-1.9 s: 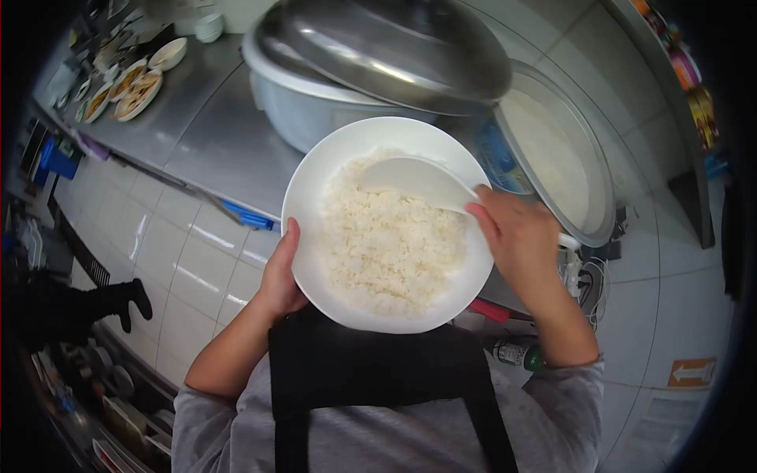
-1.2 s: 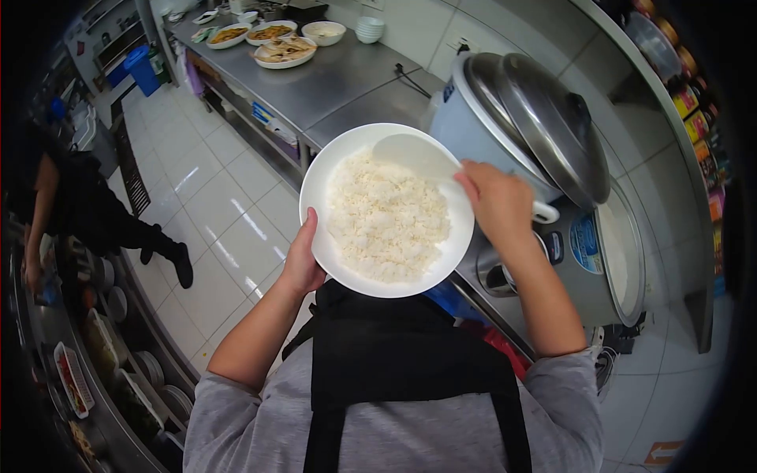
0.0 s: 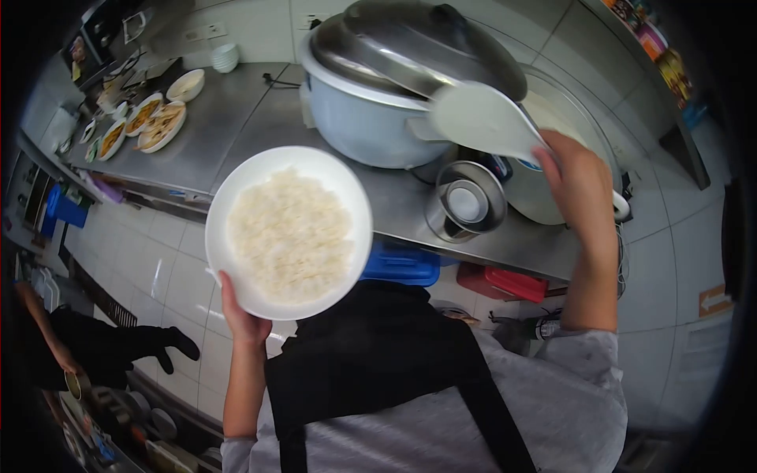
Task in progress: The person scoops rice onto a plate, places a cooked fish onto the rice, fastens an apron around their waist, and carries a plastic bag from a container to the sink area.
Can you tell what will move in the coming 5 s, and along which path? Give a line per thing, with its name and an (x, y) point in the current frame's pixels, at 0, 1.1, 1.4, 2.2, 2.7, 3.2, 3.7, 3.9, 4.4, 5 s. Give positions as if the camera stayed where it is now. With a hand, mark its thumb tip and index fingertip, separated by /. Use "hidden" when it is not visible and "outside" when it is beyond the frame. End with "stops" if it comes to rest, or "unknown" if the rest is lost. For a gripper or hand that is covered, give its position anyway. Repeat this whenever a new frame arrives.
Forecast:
white plate of rice: hidden (304, 313) (314, 282) (341, 239) (229, 324) (166, 320) (113, 301) (109, 308) (55, 252) (48, 219)
white rice paddle: (506, 134) (495, 185) (495, 185) (495, 185) (495, 185) (495, 185) hidden hidden hidden hidden
steel lid with black handle: (435, 50) (445, 59) (511, 65) (558, 128) (549, 129) (549, 129) hidden hidden hidden hidden
white bowl of squash stew: (111, 140) (111, 140) (111, 140) (111, 140) (111, 140) (111, 140) (111, 140) (111, 140) (131, 131) (77, 143)
right hand: (541, 151)/(539, 137) (456, 27)/(455, 16) (530, 32)/(524, 16) (571, 104)/(568, 90) (385, 223)/(368, 208) (306, 243)/(304, 229) (123, 179)/(125, 183) (119, 147)/(125, 149) (122, 137)/(126, 136) (68, 143)/(69, 143)

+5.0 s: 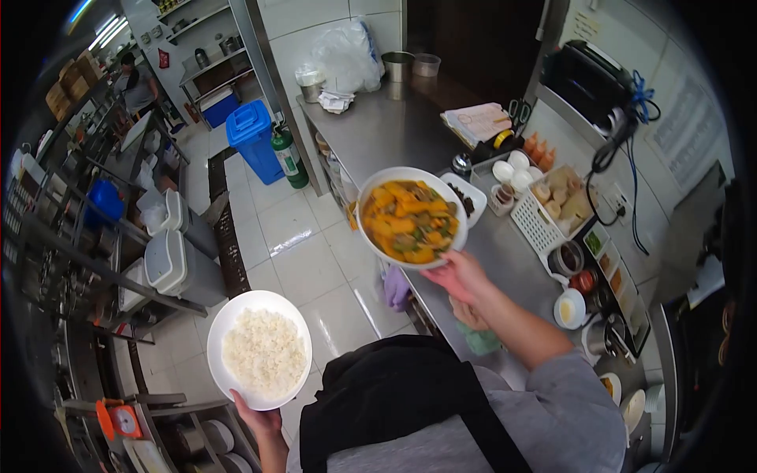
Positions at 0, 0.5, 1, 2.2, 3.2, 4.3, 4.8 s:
white plate of rice: (259, 350) (247, 197) (287, 152) (428, 212) (399, 159) stops
white bowl of squash stew: (412, 218) (397, 128) (404, 96) stops
left hand: (230, 389)/(244, 369) (208, 217)/(224, 215) (246, 151)/(262, 157) (397, 169)/(399, 188) (355, 136)/(358, 138) (351, 143)/(355, 145) (357, 140)/(358, 138)
right hand: (443, 255)/(435, 244) (393, 133)/(397, 135) (371, 138)/(375, 132) (501, 274)/(505, 279) (395, 209)/(400, 208) (394, 236)/(398, 237) (474, 274)/(480, 277)

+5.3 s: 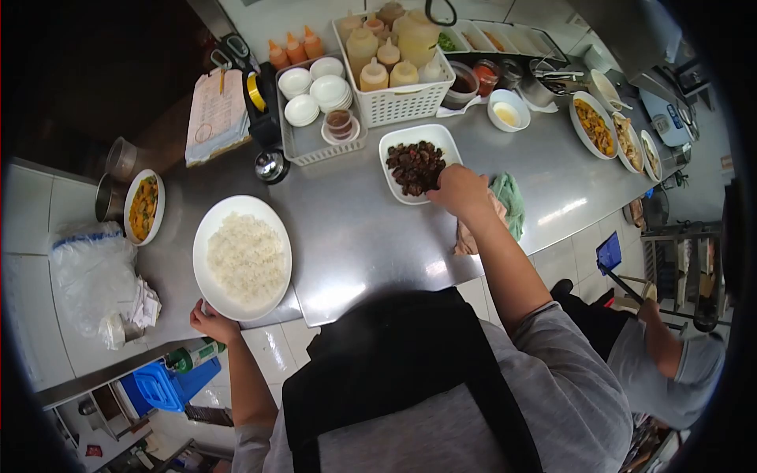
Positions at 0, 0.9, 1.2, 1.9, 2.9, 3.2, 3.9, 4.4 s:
left hand: (206, 306)/(200, 301) (205, 302)/(200, 301) (207, 306)/(200, 302) (209, 305)/(203, 301) (199, 305)/(189, 294) (220, 316)/(198, 302) (427, 270)/(431, 241) (420, 267)/(419, 239)
right hand: (432, 196)/(445, 189) (628, 454)/(623, 433) (578, 253)/(567, 231) outside unknown

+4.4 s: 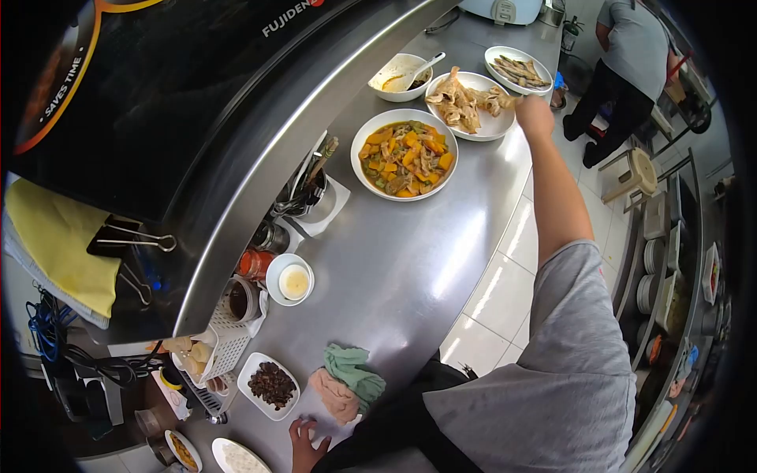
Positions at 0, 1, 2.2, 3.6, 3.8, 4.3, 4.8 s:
fried fish: hidden hidden (486, 66) (221, 461) (218, 447) stops
left hand: (328, 439)/(312, 423) (330, 441)/(314, 426) (332, 439)/(314, 426) outside outside outside outside
right hand: (520, 98)/(526, 105) (519, 104)/(529, 105) (508, 50)/(502, 51) (209, 461)/(208, 458) (211, 446)/(211, 443) (296, 447)/(303, 447) (304, 449)/(310, 453)

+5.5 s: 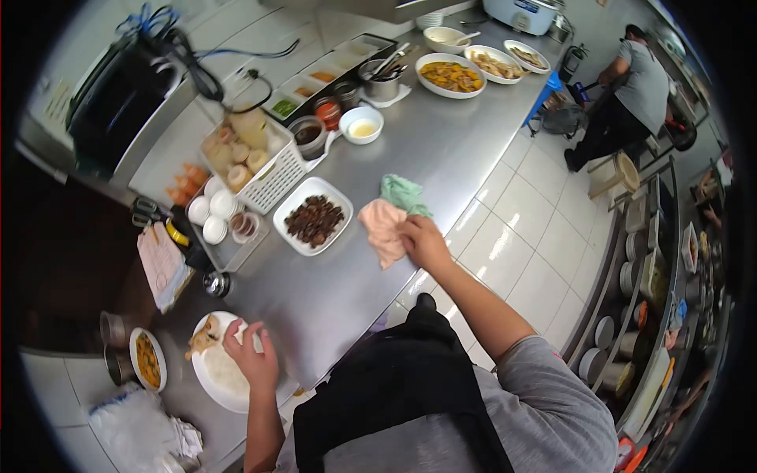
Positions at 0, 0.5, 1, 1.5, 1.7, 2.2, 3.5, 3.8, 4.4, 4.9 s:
left hand: (262, 335)/(258, 326) (394, 265)/(396, 250) (430, 232)/(430, 217) (430, 246)/(434, 233) (397, 272)/(399, 259) (328, 356)/(326, 346) (190, 393)/(183, 389) (199, 386)/(200, 378) (201, 384)/(204, 377) (180, 378)/(167, 373)
right hand: (403, 238)/(401, 229) (460, 256)/(452, 237) (537, 332)/(537, 332) (498, 308)/(495, 304) (513, 323)/(510, 320) (458, 344)/(457, 337) (462, 349)/(461, 344) (458, 349)/(456, 343) (460, 343)/(458, 337) (442, 342)/(439, 333)

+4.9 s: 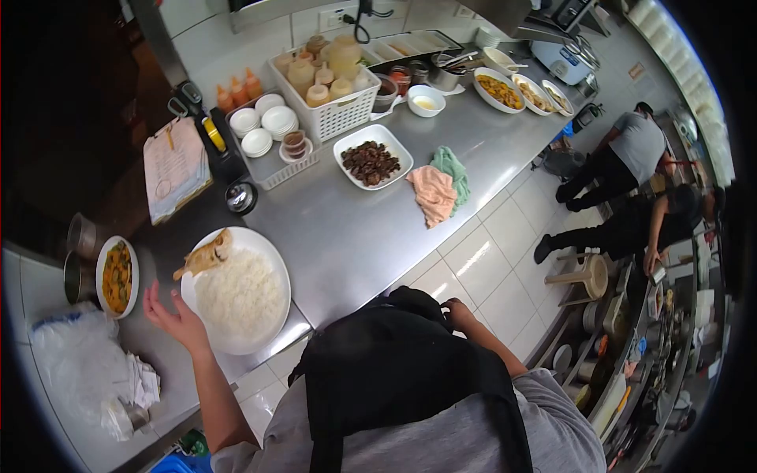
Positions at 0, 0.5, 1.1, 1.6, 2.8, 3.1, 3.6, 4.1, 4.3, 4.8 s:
left hand: (172, 293)/(154, 284) (351, 243)/(349, 219) (463, 214)/(459, 193) (426, 249)/(419, 228) (199, 328)/(205, 321) stops
right hand: (444, 316)/(441, 307) (485, 262)/(493, 248) (474, 198)/(474, 190) (478, 191)/(478, 174) (432, 195)/(435, 175) (433, 195)/(436, 175) (433, 194)/(436, 176) (404, 179)/(405, 174) (388, 175)/(392, 172) (397, 168)/(403, 167)

